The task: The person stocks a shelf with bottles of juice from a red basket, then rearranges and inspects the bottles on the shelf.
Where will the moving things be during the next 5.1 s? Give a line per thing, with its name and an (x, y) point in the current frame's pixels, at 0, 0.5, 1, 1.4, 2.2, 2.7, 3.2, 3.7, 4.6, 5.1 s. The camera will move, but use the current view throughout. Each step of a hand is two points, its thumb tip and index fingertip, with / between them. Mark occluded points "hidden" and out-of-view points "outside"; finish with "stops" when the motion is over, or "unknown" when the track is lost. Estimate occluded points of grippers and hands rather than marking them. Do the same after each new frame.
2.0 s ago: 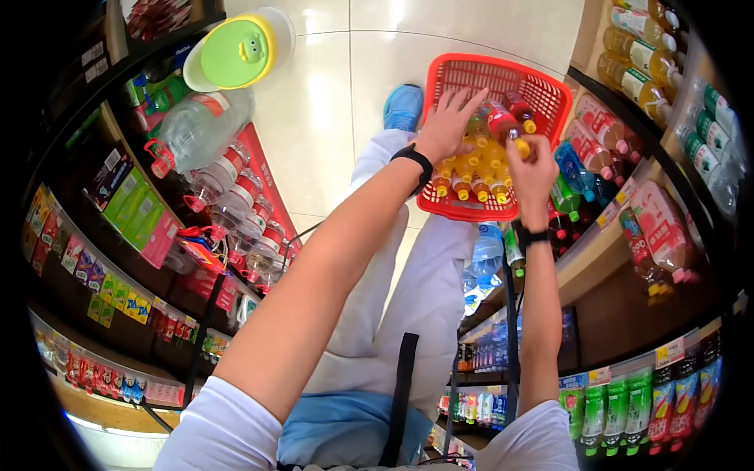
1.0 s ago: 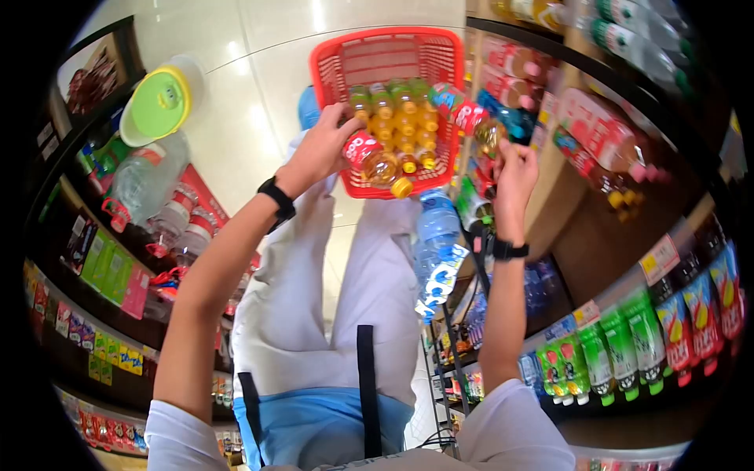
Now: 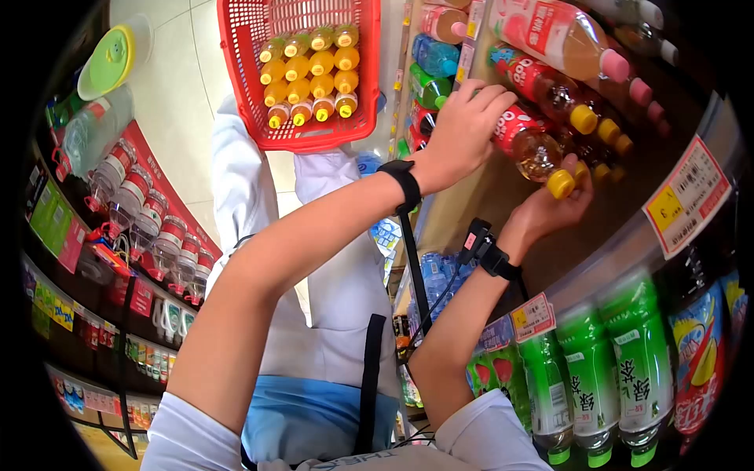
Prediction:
red-label Qoo juice bottle: (530, 145) (526, 138) (527, 132) (534, 127) (523, 123) stops
green-label Qoo juice bottle: (272, 48) (272, 48) (272, 48) (272, 48) (272, 48) (269, 39) (266, 36) (290, 93) (511, 168) (506, 166)
green-label Qoo juice bottle: (297, 44) (297, 44) (297, 44) (297, 44) (297, 44) (297, 39) (301, 43) (405, 132) (548, 193) (544, 185)
left hand: (501, 131)/(518, 94) (492, 128)/(504, 89) (493, 128)/(504, 95) (501, 122)/(511, 88) (375, 79)/(360, 55) (268, 53)/(261, 35) (272, 54)/(269, 43) (289, 143)/(291, 111) (545, 220)/(535, 212) (534, 231)/(532, 213)
right hand: (577, 153)/(580, 157) (586, 151)/(590, 150) (578, 152)/(586, 154) (586, 159)/(588, 156) (410, 128)/(412, 123) (288, 49)/(301, 36) (289, 53)/(296, 44) (415, 175)/(431, 174) (557, 216)/(567, 215) (552, 213)/(564, 210)

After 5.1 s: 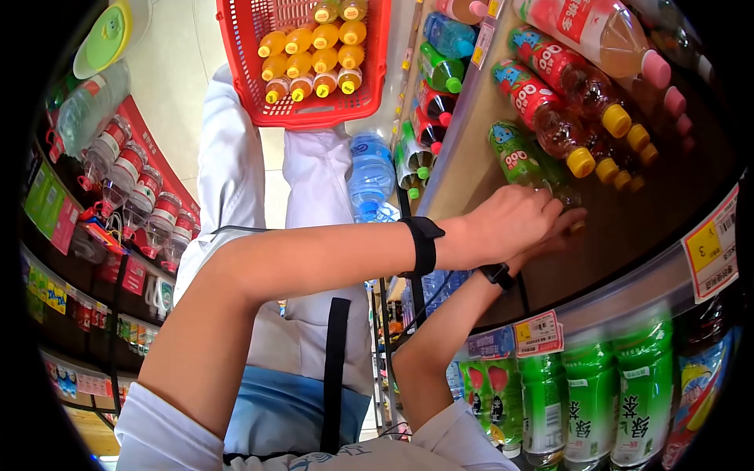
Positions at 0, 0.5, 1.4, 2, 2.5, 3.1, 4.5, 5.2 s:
green-label Qoo juice bottle: (518, 159) (518, 156) (526, 173) (538, 172) (536, 169) (551, 170) hidden hidden
green-label Qoo juice bottle: (556, 183) (567, 193) (605, 193) (605, 193) (605, 193) (605, 193) hidden hidden
left hand: (544, 233)/(543, 214) (541, 231)/(548, 211) (489, 154)/(510, 131) (504, 155)/(519, 134) (488, 157)/(505, 125) (414, 136)/(429, 118) (223, 28)/(221, 31) (232, 38)/(237, 34)
right hand: (562, 213)/(575, 211) (542, 192)/(560, 189) (522, 184)/(537, 170) (534, 181)/(549, 168) (502, 159)/(519, 152) (523, 129)/(539, 137) (529, 145)/(529, 138) (312, 9)/(343, 8)

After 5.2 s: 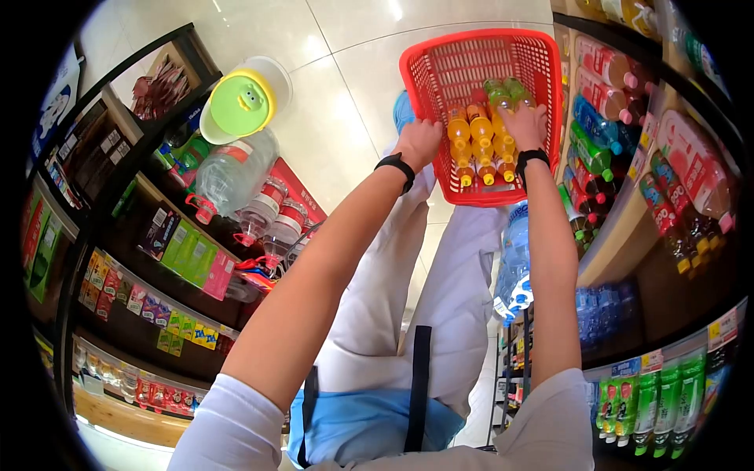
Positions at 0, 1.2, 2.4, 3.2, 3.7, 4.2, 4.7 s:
green-label Qoo juice bottle: (497, 95) (447, 236) (410, 430) (398, 432) (417, 404) (554, 313) (605, 284)
green-label Qoo juice bottle: (517, 94) (464, 260) (422, 439) (508, 392) (567, 342) (648, 281) (656, 260)
left hand: (439, 141)/(440, 135) (310, 351)/(310, 340) (389, 447)/(404, 454) (377, 452)/(376, 455) (397, 418)/(427, 431) (544, 314)/(570, 314) (595, 280)/(620, 278)
right hand: (499, 111)/(520, 107) (454, 302)/(470, 287) (439, 459)/(443, 437) (497, 343)/(492, 350) (580, 347)/(577, 356) (654, 301)/(657, 293) (661, 274)/(663, 270)

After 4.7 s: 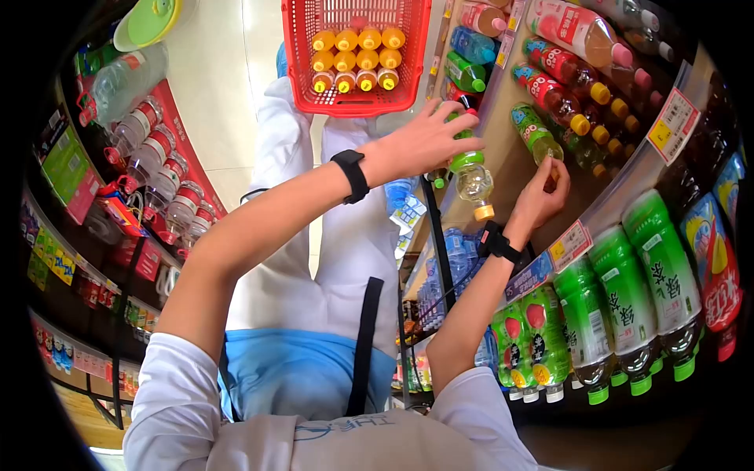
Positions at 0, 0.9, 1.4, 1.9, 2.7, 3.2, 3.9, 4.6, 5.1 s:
green-label Qoo juice bottle: (469, 167) (529, 141) (539, 133) stops
green-label Qoo juice bottle: (537, 137) (563, 140) (570, 149) stops
orange juice bottle: (323, 40) (323, 40) (323, 40) (323, 40) (323, 40) (323, 40) (309, 47) (445, 167) (501, 178)
orange juice bottle: (346, 39) (346, 39) (346, 39) (346, 39) (346, 39) (346, 39) (345, 49) (520, 179) (539, 179)
left hand: (451, 150)/(486, 141) (512, 137)/(535, 119) (518, 128)/(535, 107) (521, 127)/(535, 111) (467, 88)/(473, 68) (311, 51)/(309, 36) (305, 81)/(311, 68) (431, 230)/(436, 225) (507, 224)/(511, 215)
right hand: (548, 156)/(551, 155) (570, 152)/(592, 158) (536, 132)/(549, 127) (534, 129)/(543, 125) (462, 123)/(472, 116) (346, 38)/(352, 29) (344, 66)/(352, 63) (525, 206)/(530, 205) (551, 197)/(554, 194)

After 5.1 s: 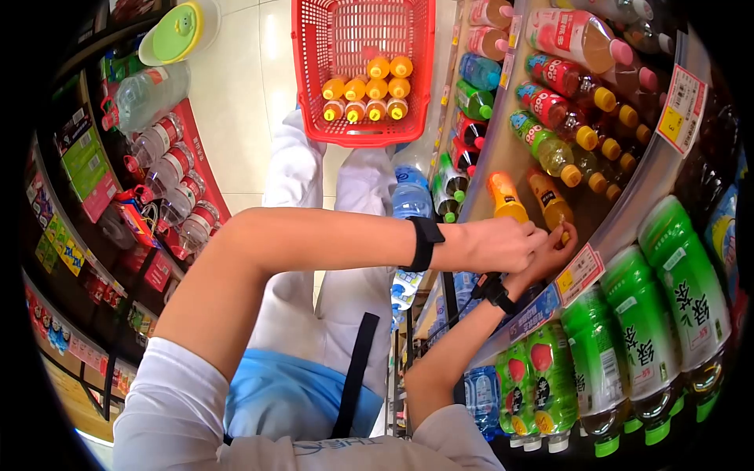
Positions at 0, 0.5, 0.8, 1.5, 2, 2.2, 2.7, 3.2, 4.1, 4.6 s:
orange juice bottle: (508, 203) (516, 185) (524, 202) (529, 208) (528, 208) (525, 207) (523, 202) (535, 201) (544, 198) (578, 209)
orange juice bottle: (551, 204) (555, 199) (557, 203) (565, 202) (561, 201) (558, 201) (559, 202) (569, 209) (577, 217) (605, 219)
left hand: (514, 253)/(518, 243) (523, 235)/(540, 221) (516, 221)/(529, 185) (510, 205)/(530, 181) (509, 192)/(508, 152) (507, 185)/(499, 185) (506, 166)/(518, 178) (532, 161)/(527, 173) (519, 190)/(520, 159) (548, 184)/(546, 181)
right hand: (564, 222)/(567, 219) (567, 217)/(584, 221) (558, 216)/(570, 215) (563, 207)/(581, 204) (564, 207)/(581, 209) (562, 207)/(573, 203) (564, 204)/(568, 199) (563, 210)/(568, 204) (567, 212)/(571, 194) (598, 202)/(597, 177)

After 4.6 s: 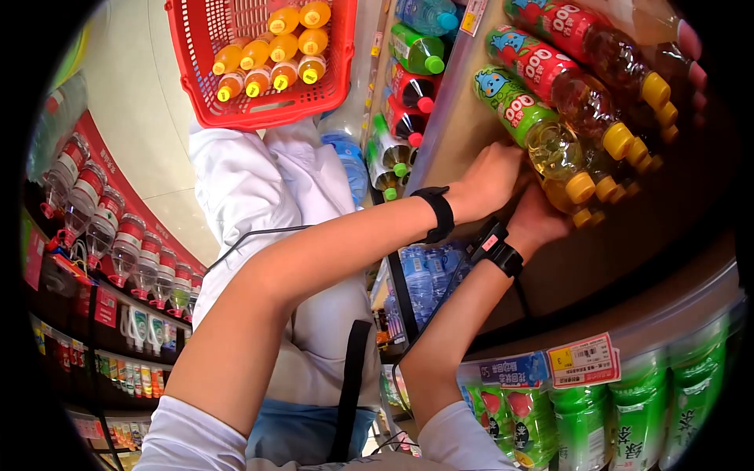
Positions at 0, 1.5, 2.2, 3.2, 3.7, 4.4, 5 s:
orange juice bottle: (557, 195) hidden hidden hidden (565, 181) stops
orange juice bottle: (283, 19) (285, 21) (97, 165) hidden (280, 310) (488, 229) (501, 198)
orange juice bottle: (315, 14) (301, 12) (286, 171) (359, 390) (463, 256) (494, 223) (493, 227)
left hand: (526, 171)/(522, 165) (284, 31)/(296, 4) (102, 196)/(96, 151) unknown
right hand: (590, 198)/(586, 162) (301, 21)/outside (280, 194)/(309, 170) (359, 390)/(382, 385) (466, 248)/(498, 262) (504, 223)/(549, 225) (499, 228)/(541, 224)

